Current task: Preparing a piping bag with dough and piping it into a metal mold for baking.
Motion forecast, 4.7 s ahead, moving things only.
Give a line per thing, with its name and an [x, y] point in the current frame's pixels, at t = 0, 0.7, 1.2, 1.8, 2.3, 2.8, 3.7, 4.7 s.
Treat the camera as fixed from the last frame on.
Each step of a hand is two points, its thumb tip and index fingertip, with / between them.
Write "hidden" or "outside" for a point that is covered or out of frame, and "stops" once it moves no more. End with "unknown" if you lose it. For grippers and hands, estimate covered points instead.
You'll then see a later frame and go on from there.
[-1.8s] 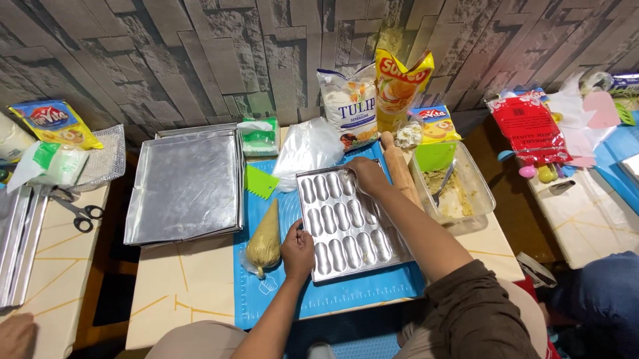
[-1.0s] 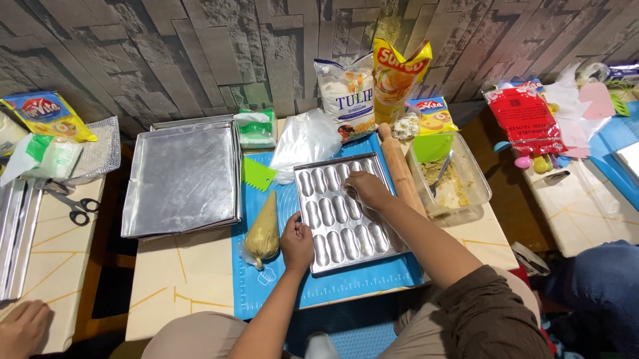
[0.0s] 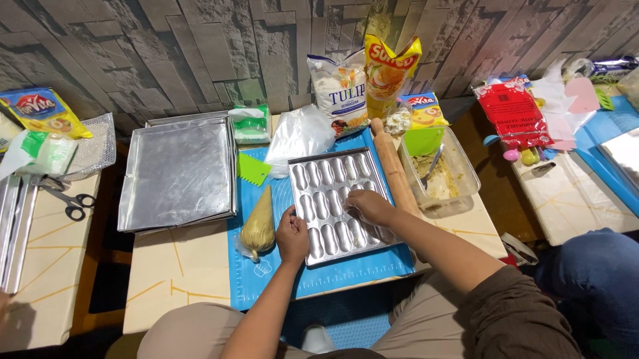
small crumpled tissue: [348, 206] [347, 187] [346, 199] [352, 226] [355, 237] [359, 245] [354, 227] [357, 166]
right hand: [348, 213]/[352, 211] [349, 188]/[346, 185] [346, 201]/[344, 200] [351, 227]/[349, 225] [355, 240]/[358, 240] [360, 245]/[360, 247] [357, 233]/[358, 231] [358, 168]/[356, 165]

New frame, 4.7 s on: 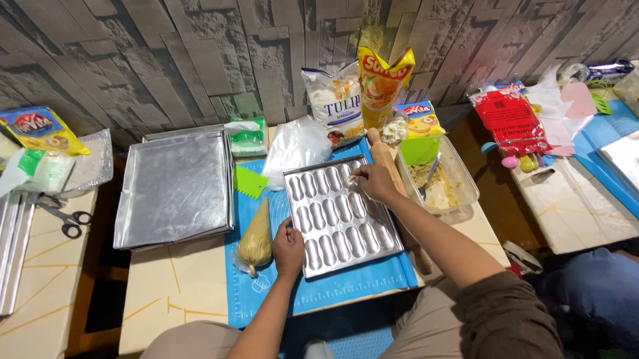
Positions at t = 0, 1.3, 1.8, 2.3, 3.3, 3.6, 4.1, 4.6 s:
small crumpled tissue: [353, 178] [347, 185] [348, 189] [351, 201] [356, 219] [355, 222] [354, 197] [358, 214]
right hand: [354, 180]/[352, 177] [346, 187]/[346, 186] [347, 191]/[345, 190] [349, 201]/[347, 199] [358, 223]/[357, 222] [357, 224]/[355, 223] [353, 196]/[350, 195] [359, 215]/[358, 217]

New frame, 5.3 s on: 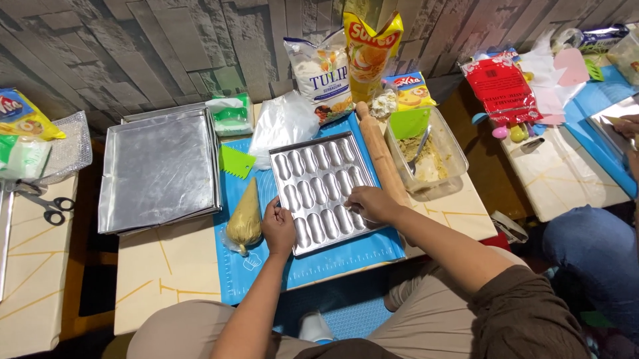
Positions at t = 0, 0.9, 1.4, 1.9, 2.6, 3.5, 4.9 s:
small crumpled tissue: [352, 207] [357, 221] [355, 202] [360, 218] [352, 151] [349, 159] [345, 157]
right hand: [350, 208]/[351, 208] [364, 230]/[362, 231] [353, 201]/[354, 201] [364, 221]/[363, 222] [355, 149]/[351, 146] [356, 154]/[353, 158] [347, 156]/[343, 155]

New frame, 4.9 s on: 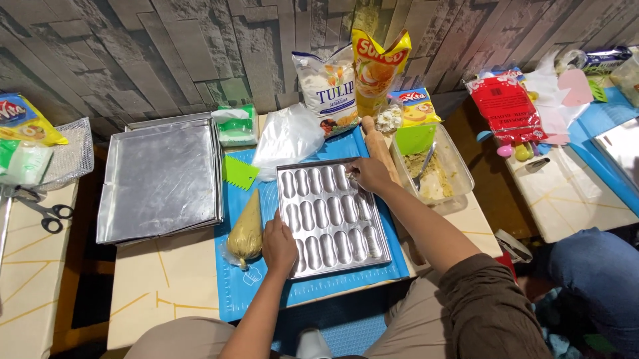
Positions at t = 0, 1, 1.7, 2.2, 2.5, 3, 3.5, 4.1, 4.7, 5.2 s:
metal mold tray with oval cavities: [330, 217] [331, 217] [331, 217] [331, 218] [330, 217] [329, 214] [330, 215] [321, 198] [316, 197] [313, 196]
small crumpled tissue: [350, 174] [363, 204] [365, 216] [367, 227] [370, 239] [374, 255] [374, 257] [363, 211] [363, 218] [351, 232]
left hand: [283, 225]/[280, 212] [283, 225]/[280, 211] [283, 226]/[279, 212] [284, 225]/[280, 212] [282, 225]/[279, 211] [282, 225]/[279, 212] [282, 225]/[279, 211] [280, 215]/[269, 194] [276, 217]/[266, 196] [277, 217]/[265, 199]
right hand: [352, 173]/[348, 172] [361, 205]/[362, 204] [366, 219]/[365, 220] [368, 233]/[368, 229] [369, 241]/[371, 239] [375, 259]/[379, 259] [378, 258]/[381, 263] [367, 211]/[365, 210] [369, 219]/[368, 218] [355, 234]/[355, 231]

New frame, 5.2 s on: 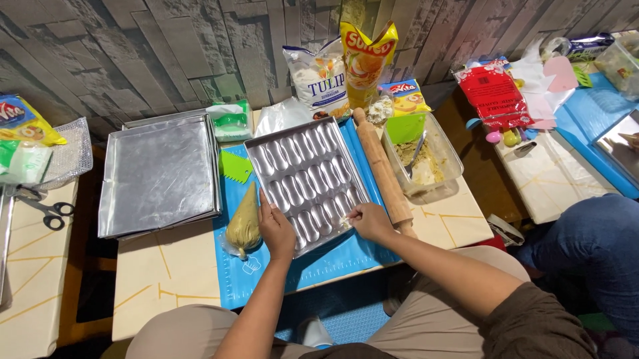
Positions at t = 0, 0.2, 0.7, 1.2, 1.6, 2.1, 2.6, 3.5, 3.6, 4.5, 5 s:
metal mold tray with oval cavities: [308, 184] [308, 184] [309, 185] [319, 188] [322, 190] [323, 186] [324, 188] [324, 193] [324, 193] [323, 191] [320, 189]
small crumpled tissue: [346, 220] [341, 225] [315, 236] [369, 139] [395, 91] hidden hidden hidden hidden hidden hidden
piping bag filled with dough: [244, 222] [244, 222] [244, 222] [244, 222] [244, 222] [244, 222] [244, 222] [244, 222] [244, 222] [249, 215] [253, 210]
left hand: [273, 207]/[261, 189] [272, 207]/[260, 190] [272, 207]/[261, 190] [276, 206]/[269, 191] [275, 206]/[273, 192] [276, 204]/[274, 191] [276, 206]/[275, 192] [288, 207]/[276, 196] [277, 205]/[271, 193] [257, 216]/[239, 203] [260, 199]/[245, 189]
right hand: [351, 222]/[350, 220] [345, 225]/[342, 225] [325, 237]/[323, 234] [372, 141]/[372, 135] [399, 96]/[400, 94] [387, 90]/[391, 93] [401, 89]/[396, 92] [376, 166]/[373, 163] [375, 168]/[372, 166] [352, 201]/[348, 196] [328, 237]/[322, 236]

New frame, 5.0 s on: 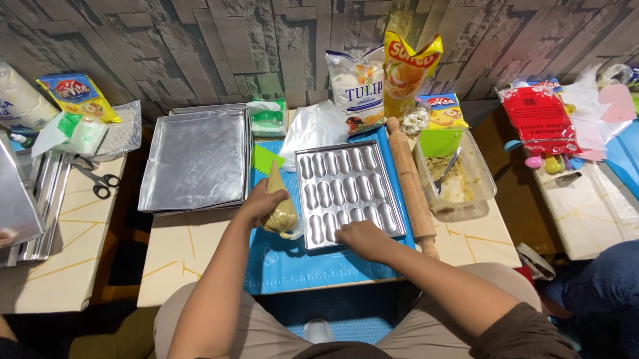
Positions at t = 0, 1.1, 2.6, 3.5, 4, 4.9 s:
metal mold tray with oval cavities: [346, 193] [352, 174] [352, 203] [360, 218] stops
piping bag filled with dough: [279, 204] [278, 209] [278, 209] [282, 201] [284, 183] [333, 201]
black-handled scissors: hidden hidden [308, 110] [302, 130] stops
left hand: [287, 195]/[275, 183] [336, 219]/[317, 196] [303, 142]/[304, 125] [294, 202]/[274, 184] [298, 182]/[280, 166] [327, 179]/[322, 179]
right hand: [348, 242]/[343, 240] [374, 225]/[373, 220] [359, 254]/[355, 254] [359, 284]/[358, 275] [336, 220]/[332, 213] [330, 236]/[344, 180]

